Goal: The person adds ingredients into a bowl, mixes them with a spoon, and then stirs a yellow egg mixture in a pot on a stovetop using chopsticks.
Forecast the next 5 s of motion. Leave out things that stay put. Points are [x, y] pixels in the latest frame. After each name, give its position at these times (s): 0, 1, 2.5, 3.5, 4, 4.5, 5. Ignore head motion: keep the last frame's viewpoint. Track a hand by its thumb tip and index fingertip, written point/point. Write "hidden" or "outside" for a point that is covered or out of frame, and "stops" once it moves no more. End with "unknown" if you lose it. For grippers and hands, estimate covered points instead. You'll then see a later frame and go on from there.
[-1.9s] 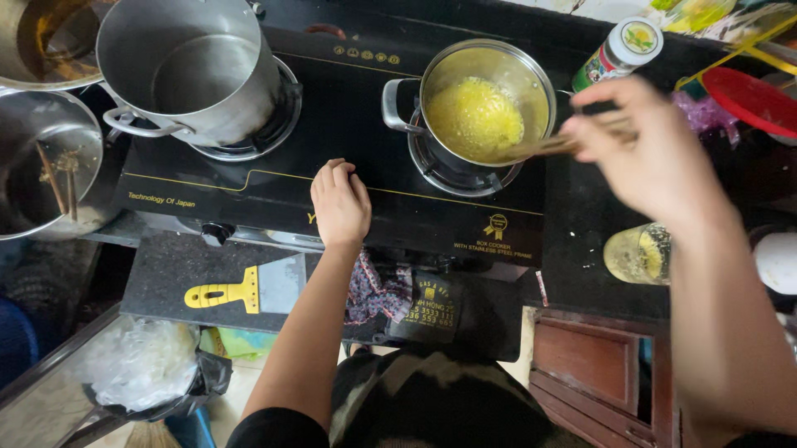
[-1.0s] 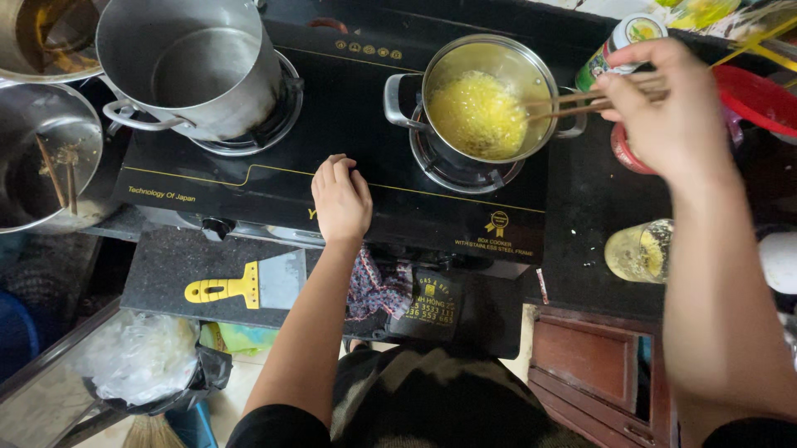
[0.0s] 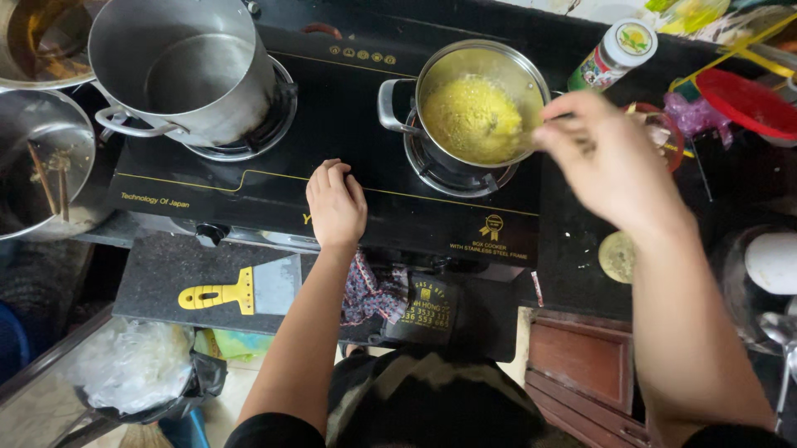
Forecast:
pair of wooden chopsticks: [540, 137] [500, 135] [507, 137] [511, 124] [506, 134] [530, 137] [564, 135]
right hand: [539, 134]/[543, 119] [517, 112]/[543, 109] [529, 118]/[557, 125] [538, 117]/[557, 128] [545, 123]/[562, 133] [577, 121]/[596, 131] [593, 111]/[616, 113]

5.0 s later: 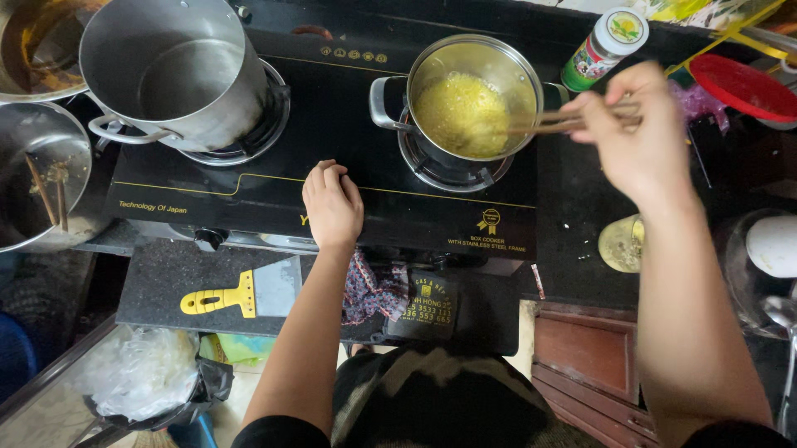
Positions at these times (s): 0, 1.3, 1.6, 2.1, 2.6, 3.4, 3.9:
pair of wooden chopsticks: [555, 122] [534, 115] [550, 92] [550, 89] [538, 87] [523, 83] [530, 137]
right hand: [583, 97]/[607, 98] [560, 82]/[576, 76] [572, 64]/[589, 53] [565, 65]/[584, 56] [560, 67]/[576, 58] [543, 73]/[561, 66] [538, 128]/[541, 119]

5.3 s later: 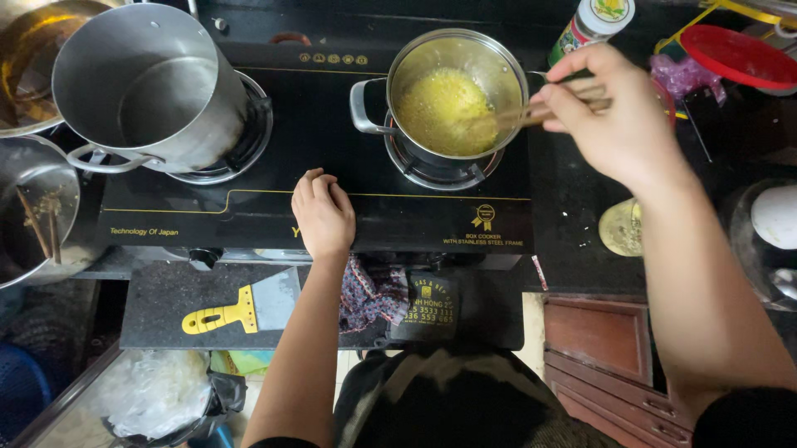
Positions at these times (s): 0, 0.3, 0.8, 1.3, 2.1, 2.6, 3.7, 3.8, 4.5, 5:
pair of wooden chopsticks: [533, 112] [555, 83] [549, 77] [537, 69] [495, 92] [483, 104] [527, 134] [503, 137] [543, 122] [543, 137]
right hand: [552, 86]/[556, 74] [575, 58]/[585, 38] [560, 45]/[574, 25] [546, 51]/[561, 39] [496, 88]/[507, 80] [492, 95]/[496, 82] [569, 120]/[575, 104] [548, 125]/[555, 110] [625, 130]/[635, 121] [589, 134]/[602, 122]

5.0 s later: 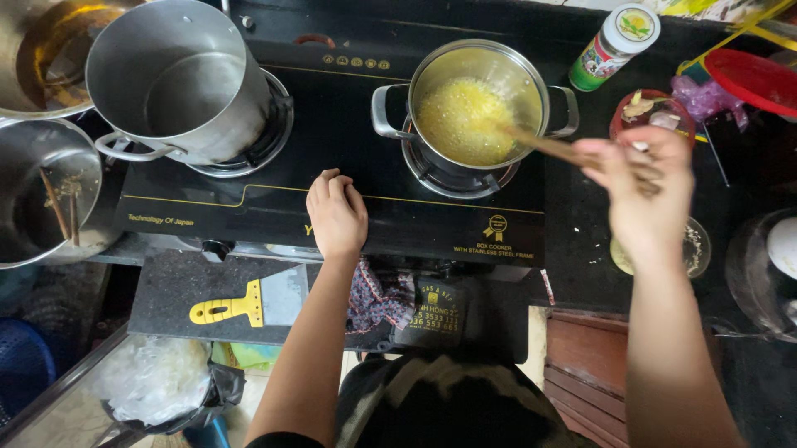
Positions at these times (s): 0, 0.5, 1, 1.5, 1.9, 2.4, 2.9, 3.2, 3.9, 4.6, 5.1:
pair of wooden chopsticks: [560, 151] [498, 154] [501, 116] [536, 136] [548, 159] [553, 151] [498, 147] [506, 145] [546, 143] [578, 121] [568, 109]
left hand: [349, 186]/[346, 181] [350, 186]/[346, 181] [348, 186]/[345, 182] [409, 240]/[407, 236] [458, 265]/[448, 284] [462, 277]/[441, 274] [355, 188]/[352, 177] [344, 184]/[338, 175] [344, 187]/[340, 182] stops
right hand: [607, 150]/[621, 138] [516, 155]/[513, 139] [519, 131]/[515, 116] [565, 132]/[575, 117] [580, 163]/[587, 155] [583, 160]/[592, 153] [504, 152]/[512, 135] [541, 130]/[555, 110] [574, 133]/[590, 112] [603, 92]/[619, 69] [586, 84]/[604, 62]

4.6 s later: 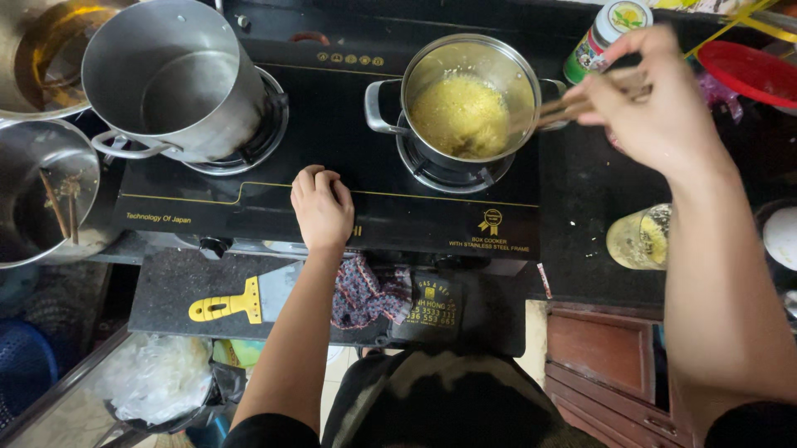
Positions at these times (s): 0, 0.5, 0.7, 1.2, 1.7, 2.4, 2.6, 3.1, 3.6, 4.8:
pair of wooden chopsticks: [565, 108] [555, 96] [520, 120] [503, 114] [492, 125] [495, 104] [504, 118] [505, 121] [484, 89] [505, 94]
right hand: [589, 78]/[605, 54] [572, 70]/[590, 48] [547, 101]/[559, 82] [530, 94]/[543, 77] [509, 105]/[523, 84] [506, 105]/[516, 91] [512, 117]/[523, 98] [518, 106]/[528, 92] [496, 87]/[504, 77] [532, 87]/[540, 71]

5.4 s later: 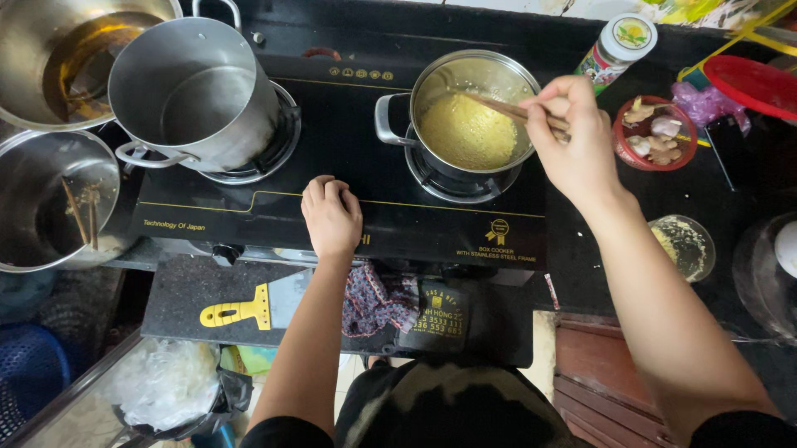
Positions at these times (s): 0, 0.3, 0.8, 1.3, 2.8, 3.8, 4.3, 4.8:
pair of wooden chopsticks: [513, 111] [508, 114] [537, 105] [552, 120] [501, 107] [499, 126] [525, 189] [561, 205]
right hand: [532, 109]/[549, 96] [529, 111]/[542, 98] [562, 98]/[579, 85] [580, 110]/[591, 101] [513, 97]/[505, 86] [512, 107]/[504, 101] [550, 192]/[546, 179] [585, 216]/[582, 198]

